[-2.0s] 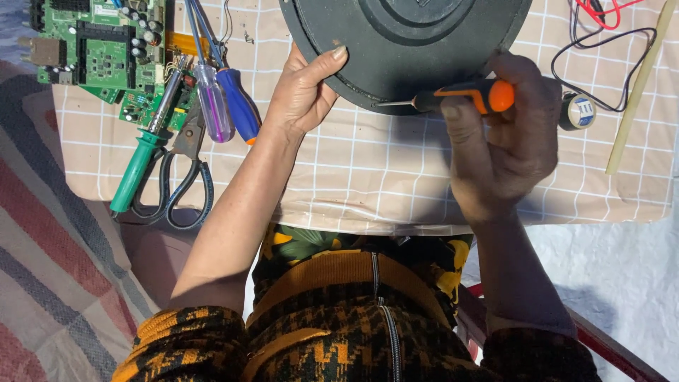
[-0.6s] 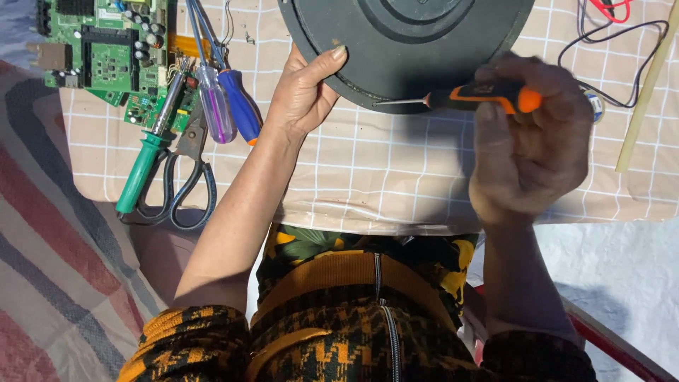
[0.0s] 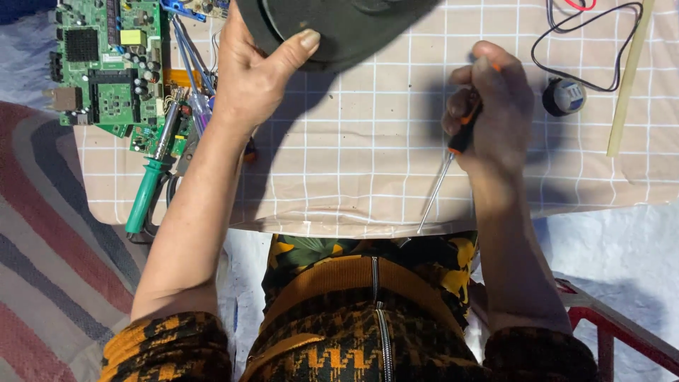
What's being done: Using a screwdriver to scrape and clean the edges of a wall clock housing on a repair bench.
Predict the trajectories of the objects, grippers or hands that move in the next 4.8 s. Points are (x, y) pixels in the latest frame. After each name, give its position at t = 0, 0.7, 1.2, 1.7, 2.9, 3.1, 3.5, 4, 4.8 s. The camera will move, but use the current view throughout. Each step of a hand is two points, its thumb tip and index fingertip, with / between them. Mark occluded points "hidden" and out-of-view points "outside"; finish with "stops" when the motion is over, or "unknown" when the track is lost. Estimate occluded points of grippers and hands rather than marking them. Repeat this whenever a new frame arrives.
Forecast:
round black wall clock: (334, 19) (485, 68) (356, 26) (358, 38) (360, 41) (361, 39) (360, 25) stops
orange and black screwdriver: (460, 140) (438, 192) (491, 129) (448, 103) (396, 107) (383, 102) (393, 84) (399, 93) (380, 84)
left hand: (314, 35)/(286, 12) (366, 101)/(375, 103) (330, 63)/(304, 33) (306, 67)/(297, 46) (306, 65)/(296, 47) (306, 64)/(299, 45) (306, 64)/(298, 41) stops
right hand: (481, 61)/(477, 51) (476, 63)/(482, 68) (542, 52)/(553, 63) (470, 79)/(491, 69) (398, 107)/(416, 97) (380, 106)/(393, 77) (391, 99)/(406, 47) (392, 96)/(400, 67) (367, 96)/(391, 61)

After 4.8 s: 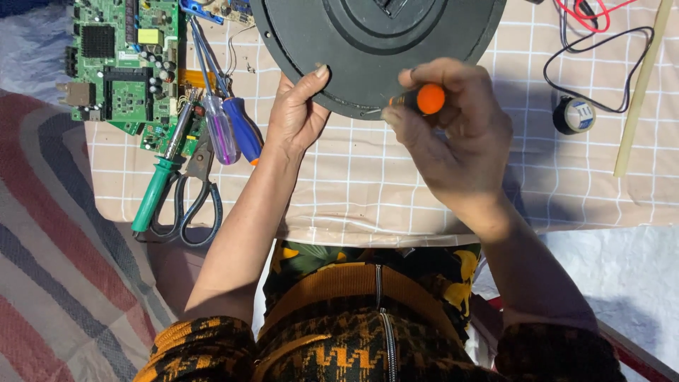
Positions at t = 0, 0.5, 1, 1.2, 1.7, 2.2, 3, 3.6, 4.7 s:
orange and black screwdriver: (405, 102) (404, 92) (416, 84) (410, 84) (416, 82) (409, 80) (413, 85) (412, 82) (411, 93)
right hand: (392, 113)/(418, 81) (411, 98)/(423, 66) (423, 107)/(462, 59) (411, 109)/(438, 75) (411, 88)/(458, 50) (404, 105)/(442, 65) (417, 114)/(444, 61) (436, 100)/(464, 64) (419, 94)/(460, 80)

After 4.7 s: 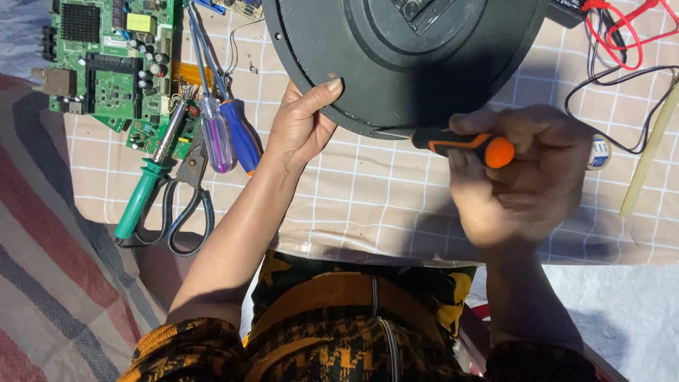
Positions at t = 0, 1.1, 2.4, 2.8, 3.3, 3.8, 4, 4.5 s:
orange and black screwdriver: (441, 141) (438, 128) (445, 134) (434, 136) (431, 132) (437, 136) (442, 131) (427, 147)
right hand: (450, 142)/(500, 138) (443, 147)/(462, 119) (438, 132)/(492, 116) (432, 148)/(471, 112) (447, 147)/(488, 122) (434, 138)/(481, 117) (445, 144)/(507, 124) (410, 156)/(459, 146)

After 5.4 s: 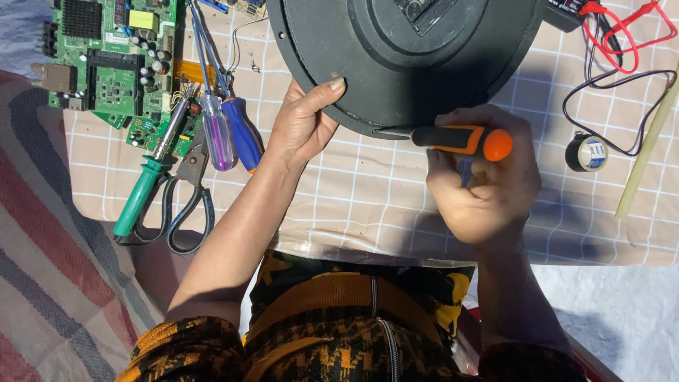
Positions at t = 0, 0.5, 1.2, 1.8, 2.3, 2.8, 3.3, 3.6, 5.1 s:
orange and black screwdriver: (441, 138) (449, 146) (446, 144) (434, 153) (444, 146) (432, 148) (437, 146) (435, 147) (442, 147)
right hand: (432, 148)/(462, 121) (434, 144)/(458, 132) (430, 147)/(460, 129) (417, 174)/(445, 144) (428, 148)/(469, 133) (421, 173)/(452, 136) (427, 162)/(460, 128) (426, 164)/(460, 133) (429, 154)/(482, 132)

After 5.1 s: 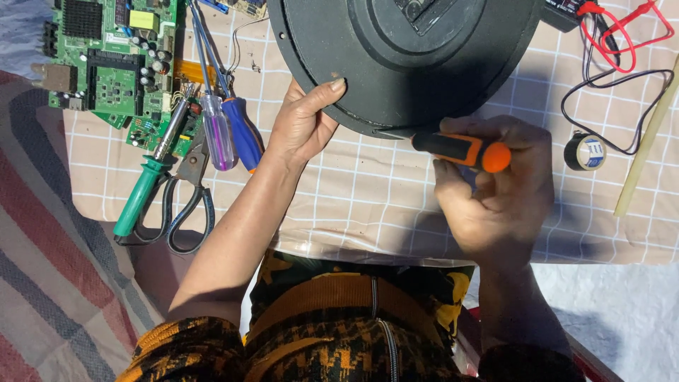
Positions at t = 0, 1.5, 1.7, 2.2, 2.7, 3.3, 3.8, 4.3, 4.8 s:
orange and black screwdriver: (441, 145) (446, 138) (445, 134) (446, 132) (444, 140) (443, 134) (438, 147) (440, 134) (445, 142)
right hand: (429, 152)/(481, 130) (438, 156)/(502, 125) (444, 153)/(503, 129) (469, 147)/(495, 121) (464, 148)/(499, 143) (470, 141)/(482, 127) (440, 156)/(474, 140) (468, 146)/(486, 137) (456, 163)/(493, 151)

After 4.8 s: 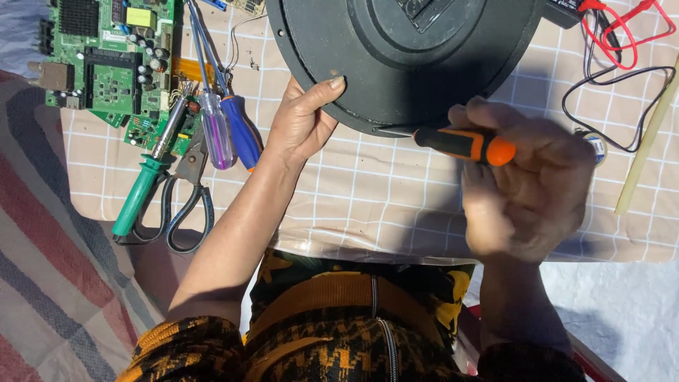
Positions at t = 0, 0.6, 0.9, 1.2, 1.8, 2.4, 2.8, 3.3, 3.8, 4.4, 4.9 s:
round black wall clock: (405, 45) (405, 45) (405, 45) (403, 45) (405, 45) (403, 44) (404, 48) (399, 60) (395, 67) stops
orange and black screwdriver: (445, 140) (444, 129) (446, 132) (445, 125) (448, 128) (440, 135) (450, 129) (460, 137) (487, 140) (483, 142) (461, 143)
right hand: (456, 161)/(493, 150) (484, 145)/(501, 128) (469, 138)/(502, 117) (467, 138)/(495, 127) (464, 141)/(521, 120) (469, 155)/(504, 141) (481, 139)/(518, 123) (456, 138)/(498, 113) (487, 137)/(541, 130) (503, 148)/(541, 140) (462, 149)/(504, 132)

